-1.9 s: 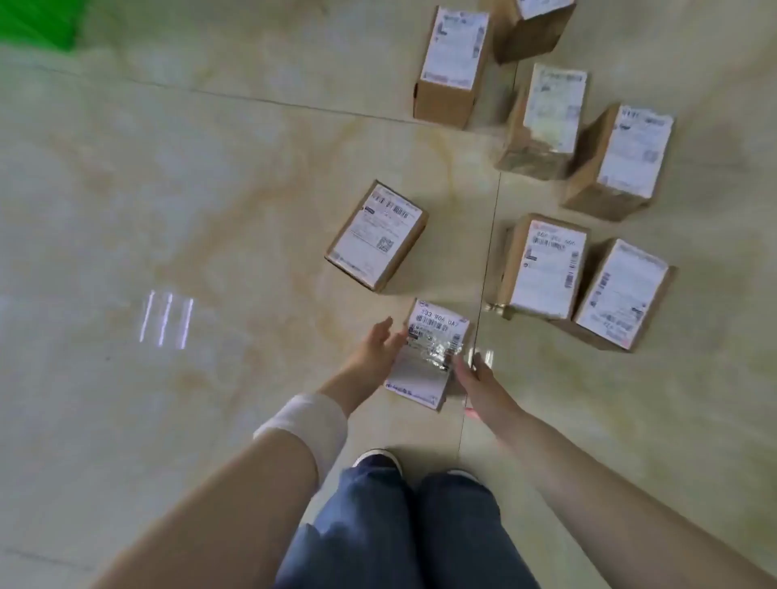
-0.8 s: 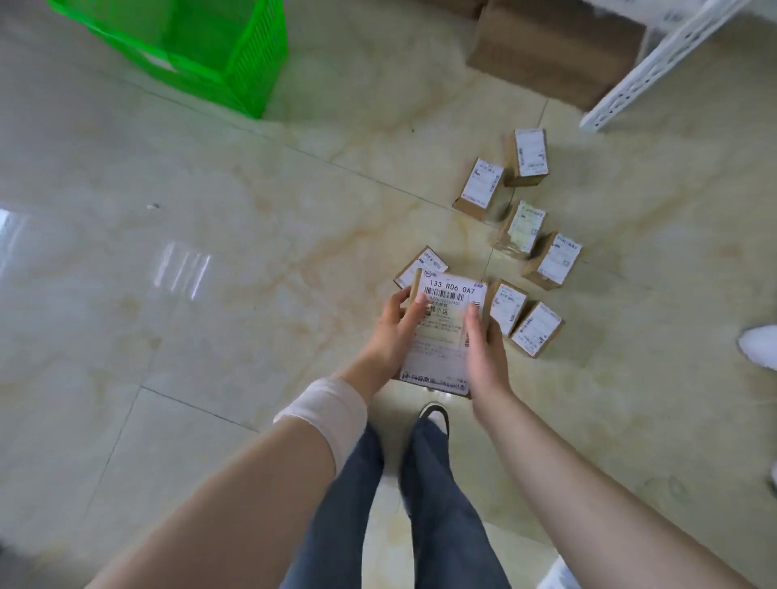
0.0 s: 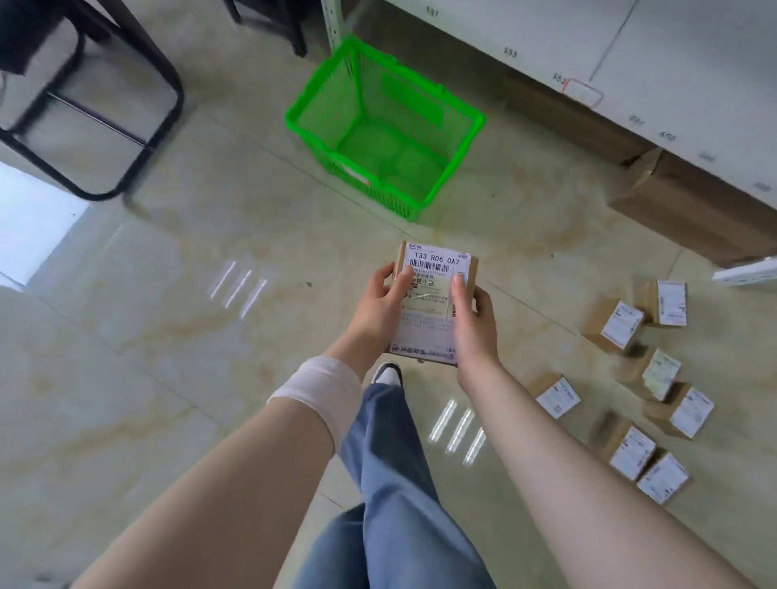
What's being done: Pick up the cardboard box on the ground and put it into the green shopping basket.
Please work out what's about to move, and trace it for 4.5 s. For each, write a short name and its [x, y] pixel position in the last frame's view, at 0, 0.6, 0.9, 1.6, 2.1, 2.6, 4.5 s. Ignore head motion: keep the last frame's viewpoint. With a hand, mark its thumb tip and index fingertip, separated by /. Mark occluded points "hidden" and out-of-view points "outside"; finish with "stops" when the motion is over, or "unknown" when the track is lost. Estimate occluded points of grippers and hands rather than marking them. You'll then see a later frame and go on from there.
small cardboard box with taped white label: [432, 304] [339, 111] [354, 82] [411, 141] [409, 146] [419, 149] [428, 155]
left hand: [409, 266]/[400, 265] [333, 104]/[335, 119] [357, 84]/[347, 91] [412, 132]/[411, 135] [408, 140]/[406, 145] [408, 151]/[400, 158] [544, 354]/[536, 342]
right hand: [453, 276]/[450, 289] [364, 99]/[371, 120] [378, 79]/[383, 96] [416, 147]/[420, 151] [417, 148]/[428, 158] [427, 161]/[430, 165] [576, 403]/[564, 402]

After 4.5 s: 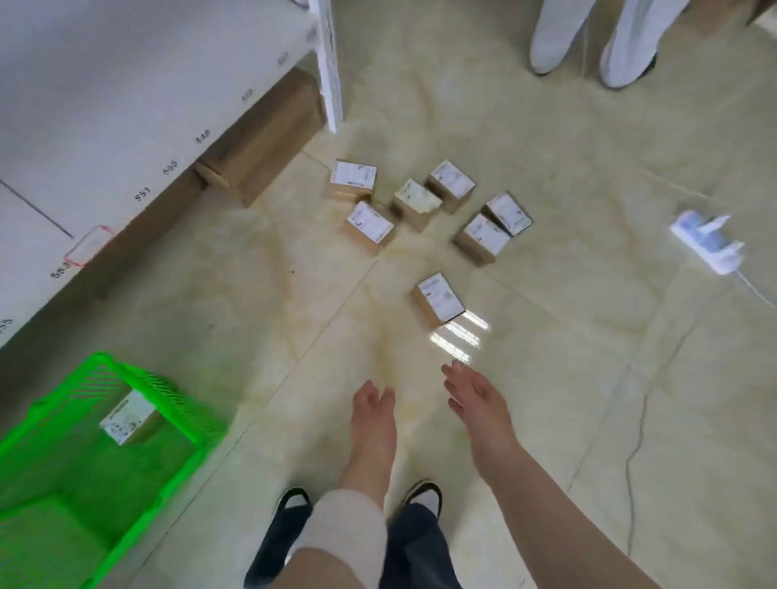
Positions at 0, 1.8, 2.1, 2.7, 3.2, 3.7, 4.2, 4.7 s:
small cardboard box labelled 900 F26 003: [507, 215] [507, 215] [507, 215] [512, 212] [562, 171] [595, 202] [497, 418] [270, 567]
left hand: [394, 389]/[380, 379] [546, 170]/[531, 184] [528, 200]/[514, 209] [507, 213]/[499, 224] [557, 171]/[541, 184] [592, 209]/[552, 224] [489, 458]/[450, 461] outside
right hand: [451, 366]/[447, 362] [578, 143]/[570, 154] [554, 171]/[546, 176] [513, 203]/[507, 206] [565, 154]/[552, 162] [586, 176]/[561, 191] [479, 394]/[463, 392] [234, 551]/[254, 518]

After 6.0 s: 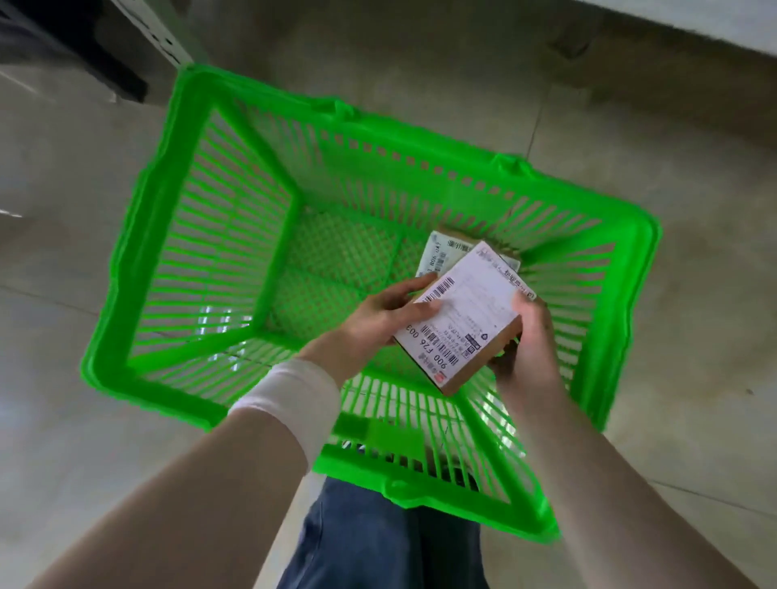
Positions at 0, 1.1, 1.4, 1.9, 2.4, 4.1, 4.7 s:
small cardboard box labelled 900 F26 003: [465, 316] [495, 262] stops
left hand: [447, 310]/[442, 281] [458, 217]/[454, 215] [452, 228]/[412, 214] unknown
right hand: [510, 296]/[496, 299] [525, 292]/[513, 298] [545, 291]/[517, 334] unknown

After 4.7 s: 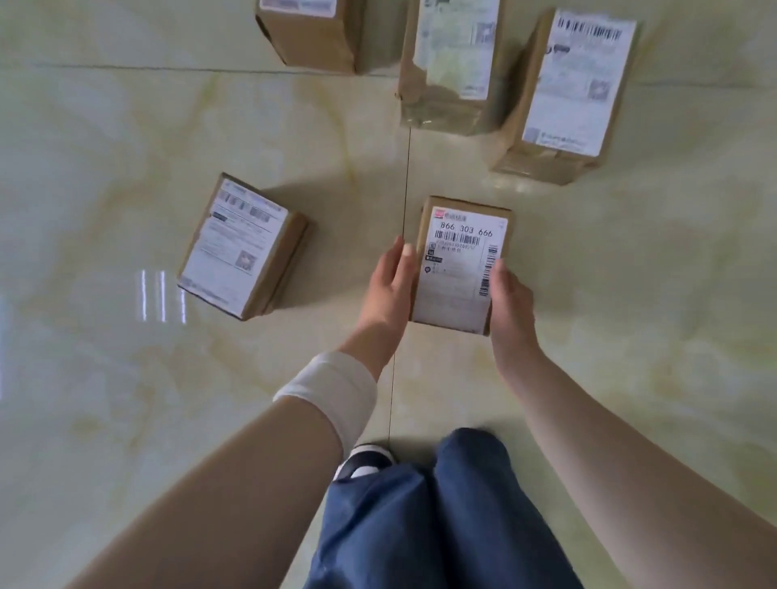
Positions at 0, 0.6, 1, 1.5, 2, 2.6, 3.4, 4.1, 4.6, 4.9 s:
small cardboard box labelled 866 303 666: [460, 266] [535, 383] hidden hidden hidden hidden hidden outside outside outside
left hand: [415, 240]/[405, 235] [425, 356]/[413, 287] unknown
right hand: [488, 252]/[462, 275] [637, 366]/[552, 333] unknown

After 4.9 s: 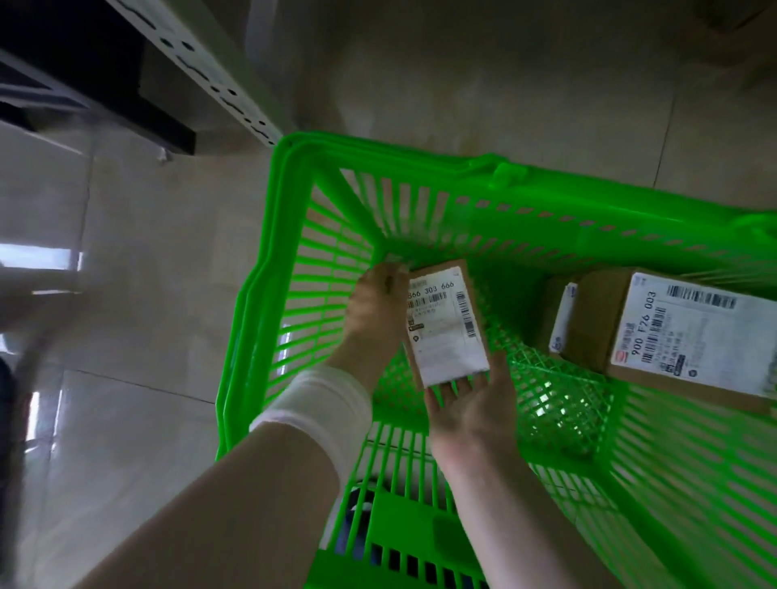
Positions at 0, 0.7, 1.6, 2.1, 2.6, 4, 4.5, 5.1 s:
small cardboard box labelled 866 303 666: [444, 323] [423, 289] [405, 275] stops
left hand: [403, 266]/[403, 268] [369, 307]/[369, 304] unknown

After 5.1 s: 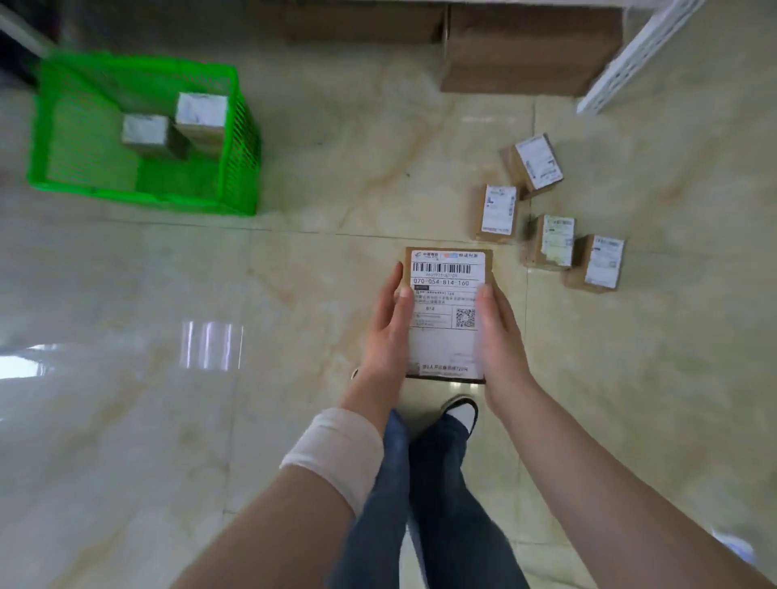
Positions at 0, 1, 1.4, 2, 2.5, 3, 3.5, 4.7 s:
small cardboard box with QR code label: [447, 313] outside outside [50, 100] [144, 138] [143, 138] [141, 134] [142, 121]
left hand: [409, 288]/[406, 264] outside outside outside [108, 114]/[115, 118] [115, 116]/[118, 115] [107, 109]/[113, 114] [116, 117]/[114, 136]
right hand: [480, 284]/[476, 276] outside outside [28, 60]/[57, 80] [130, 116]/[145, 120] [120, 121]/[144, 128] [123, 125]/[157, 144] [137, 102]/[167, 112]

